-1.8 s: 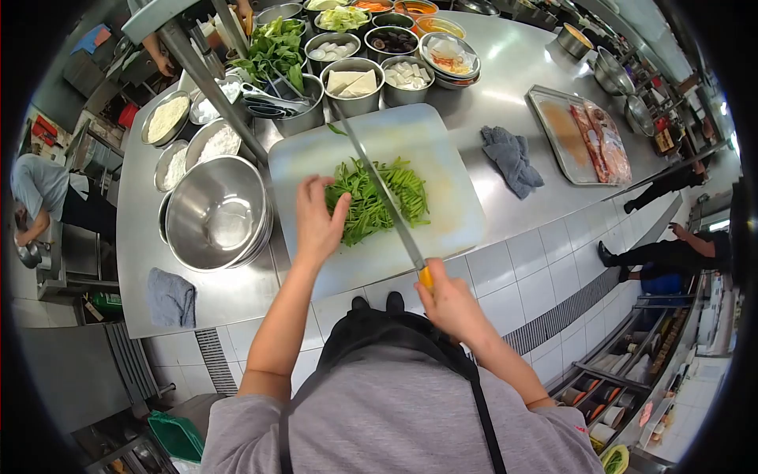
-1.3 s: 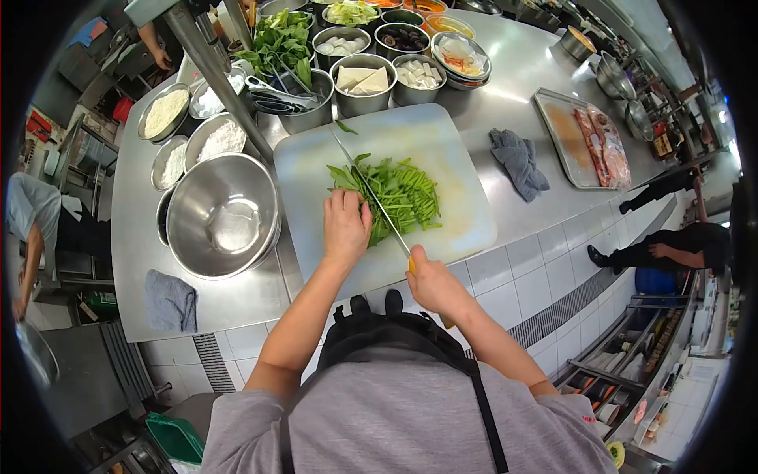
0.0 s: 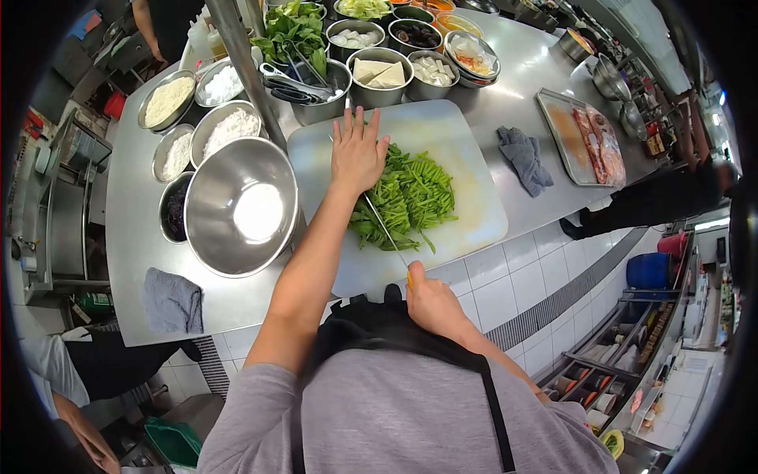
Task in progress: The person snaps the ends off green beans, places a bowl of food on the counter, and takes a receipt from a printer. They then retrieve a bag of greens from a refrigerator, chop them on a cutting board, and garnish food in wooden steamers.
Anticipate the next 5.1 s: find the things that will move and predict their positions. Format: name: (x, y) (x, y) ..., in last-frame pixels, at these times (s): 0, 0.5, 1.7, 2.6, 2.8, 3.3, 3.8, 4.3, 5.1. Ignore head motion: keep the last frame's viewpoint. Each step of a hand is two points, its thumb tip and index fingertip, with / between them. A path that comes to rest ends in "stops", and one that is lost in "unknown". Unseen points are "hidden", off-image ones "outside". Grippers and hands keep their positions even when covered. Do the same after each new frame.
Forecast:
yellow-handled knife: (385, 231) (398, 234) (447, 135) stops
chopped leafy greens: (405, 198) (405, 198) (391, 198) (303, 123) (190, 176) (258, 212) (241, 210) stops
left hand: (384, 137)/(372, 109) (353, 122)/(345, 100) (393, 233)/(314, 212) (279, 118)/(260, 85) (166, 180)/(148, 166) (227, 195)/(218, 179) (188, 191)/(181, 173) (317, 271)/(289, 248) (305, 258)/(300, 251)
right hand: (412, 285)/(417, 274) (419, 275)/(422, 261) (383, 153)/(361, 139) (280, 102)/(273, 74) (165, 167)/(160, 142) (241, 188)/(244, 177) (342, 218)/(333, 192) (389, 184)/(385, 163) (398, 258)/(393, 188)

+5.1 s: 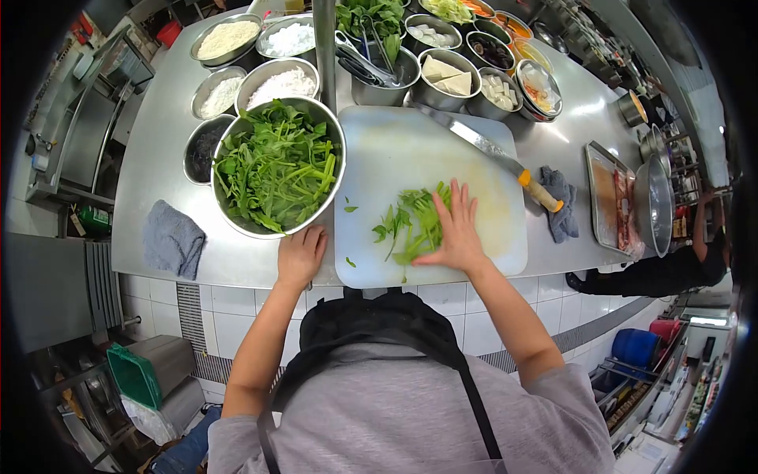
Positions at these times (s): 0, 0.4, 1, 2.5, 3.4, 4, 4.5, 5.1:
chopped leafy greens: (276, 166) (276, 166) (276, 166) (276, 166) (267, 172) (135, 106) (158, 32) (175, 18)
steel mixing bowl: (278, 166) (278, 166) (278, 166) (278, 166) (265, 174) (131, 104) (158, 31) (176, 16)
left hand: (323, 237)/(321, 228) (295, 246)/(292, 266) (229, 118)/(233, 105) (326, 332)/(316, 306) (226, 195)/(232, 205) (102, 138)/(107, 148) (130, 60)/(128, 68) (150, 40)/(152, 46)
right hand: (416, 264)/(433, 194) (404, 216)/(400, 197) (257, 147)/(261, 136) (340, 326)/(333, 321) (278, 139)/(300, 146) outside outside (326, 5)/(321, 3)

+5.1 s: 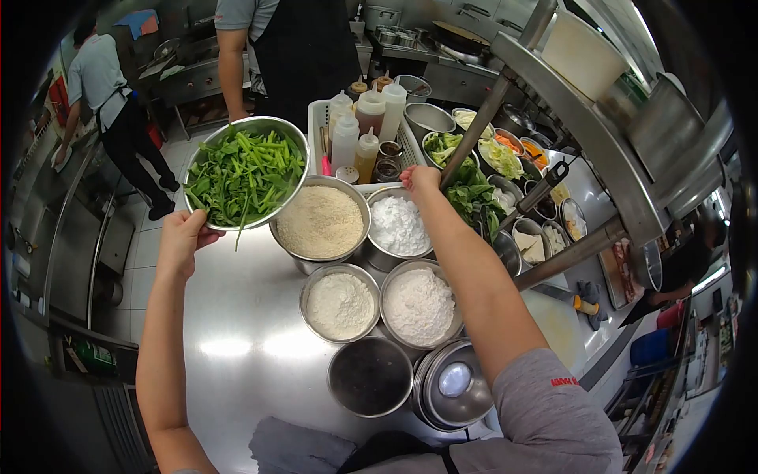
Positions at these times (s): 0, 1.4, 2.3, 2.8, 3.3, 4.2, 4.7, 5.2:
chopped leafy greens: (244, 177) (275, 144) (247, 177) (247, 177) hidden hidden hidden hidden
steel mixing bowl: (246, 174) (278, 147) (244, 178) (244, 178) hidden hidden hidden hidden
white serving dish: hidden hidden hidden hidden hidden outside (232, 283) hidden
left hand: (204, 209)/(212, 221) (245, 167)/(250, 176) (209, 204)/(213, 214) (207, 415)/(219, 412) unknown
right hand: (414, 170)/(407, 167) (374, 80)/(364, 86) (598, 347)/(593, 335) (702, 197)/(703, 196) unknown

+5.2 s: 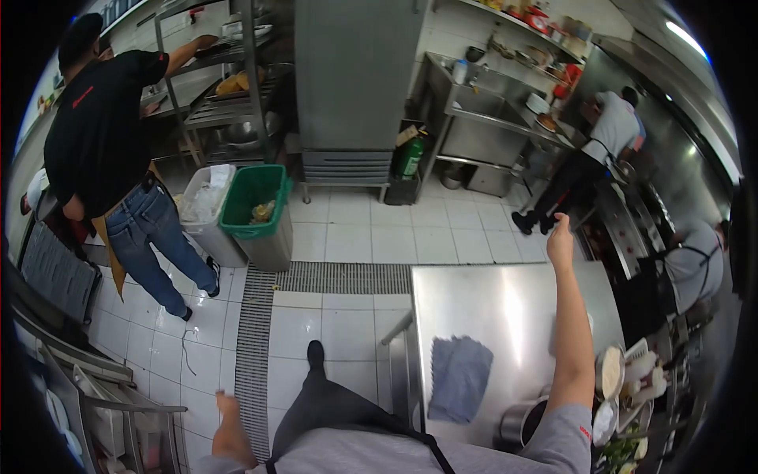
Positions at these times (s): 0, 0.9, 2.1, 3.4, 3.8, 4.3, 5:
bamboo steamer of chicken feet: (547, 120) (547, 120) (547, 120) (514, 93) (454, 101) (299, 202) (122, 460)
bamboo steamer of chicken feet: (545, 124) (545, 124) (545, 124) (502, 116) (450, 146) hidden hidden
round white plate: (542, 128) (542, 128) (542, 128) (504, 128) (450, 160) (329, 261) (211, 430)
left hand: (230, 398)/(224, 392) (305, 228)/(306, 230) (525, 96)/(518, 103) (509, 87)/(498, 92) (463, 103)/(444, 117) (338, 211)/(314, 253) outside
right hand: (547, 226)/(552, 223) (443, 57)/(457, 63) (551, 129)/(549, 132) (528, 90)/(518, 93) (464, 85)/(451, 95) (285, 152)/(266, 190) (90, 427)/(105, 438)

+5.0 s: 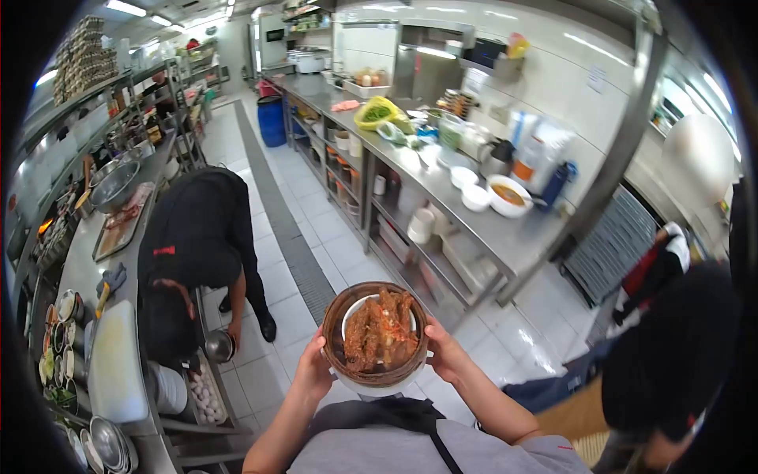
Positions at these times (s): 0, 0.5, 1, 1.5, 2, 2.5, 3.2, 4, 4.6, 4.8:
bamboo steamer of chicken feet: (375, 333) (310, 144) (318, 91) (324, 84) stops
bamboo steamer of chicken feet: hidden (317, 218) (323, 137) (329, 126) (334, 126) (334, 126) (335, 115) (321, 100) (317, 80) (317, 80)
round white plate: (377, 387) (320, 240) (325, 154) (331, 144) (335, 147) (335, 147) (331, 131) (319, 106) (317, 89) (317, 89)
pink cloth: (345, 105) (345, 105) (345, 105) (345, 105) (345, 105) (304, 89) (308, 77) stops
left hand: (318, 340)/(335, 331) (283, 149)/(288, 153) (301, 91)/(306, 98) (314, 82)/(318, 90) (312, 80)/(315, 86) (305, 80)/(307, 83) (327, 90)/(328, 92) (324, 87)/(325, 88) (322, 76)/(324, 78) (322, 74)/(324, 76)
right hand: (427, 329)/(416, 316) (334, 134)/(332, 144) (333, 85)/(333, 93) (332, 79)/(333, 86) (341, 91)/(347, 88) (311, 71)/(312, 71) (342, 73)/(343, 74) (348, 76)/(349, 78) (348, 77)/(348, 79) (344, 71)/(344, 72)

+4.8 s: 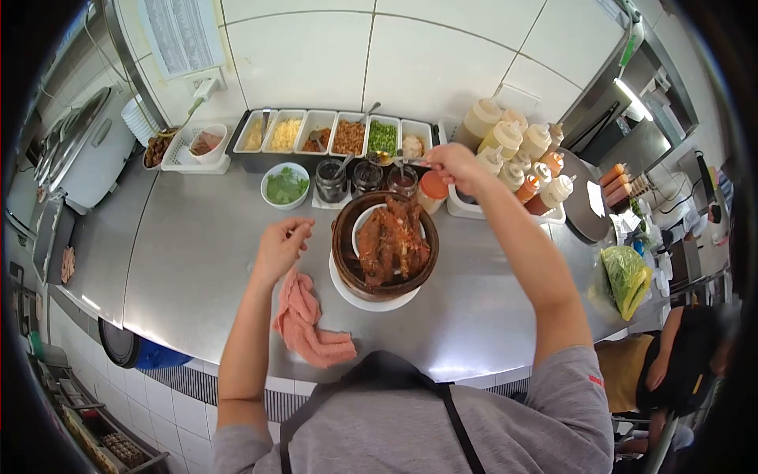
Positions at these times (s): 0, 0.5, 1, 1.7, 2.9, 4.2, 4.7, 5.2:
bamboo steamer of chicken feet: (385, 243) (385, 242) (378, 240) (265, 248) (278, 260) stops
pink cloth: (308, 324) (308, 324) (308, 324) (308, 324) (327, 316) (325, 350) (309, 353) (304, 355)
metal spoon: (400, 161) (433, 213) (395, 161) (394, 166) hidden (383, 169) stops
dark sauce squeeze bottle: (488, 164) (488, 164) (488, 164) (488, 164) (488, 164) (459, 252) (465, 237) (371, 267)
left hand: (308, 226)/(313, 225) (345, 227)/(343, 222) (331, 232)/(328, 244) (234, 265)/(241, 276) (305, 309)/(297, 305) (330, 354)/(321, 334) (310, 351)/(301, 334) (309, 352)/(300, 334)
right hand: (429, 157)/(426, 163) (478, 218)/(477, 212) (421, 158)/(423, 158) (417, 171)/(417, 176) (398, 164)/(403, 153) (449, 257)/(460, 216) (457, 248)/(447, 227) (363, 293)/(363, 247)

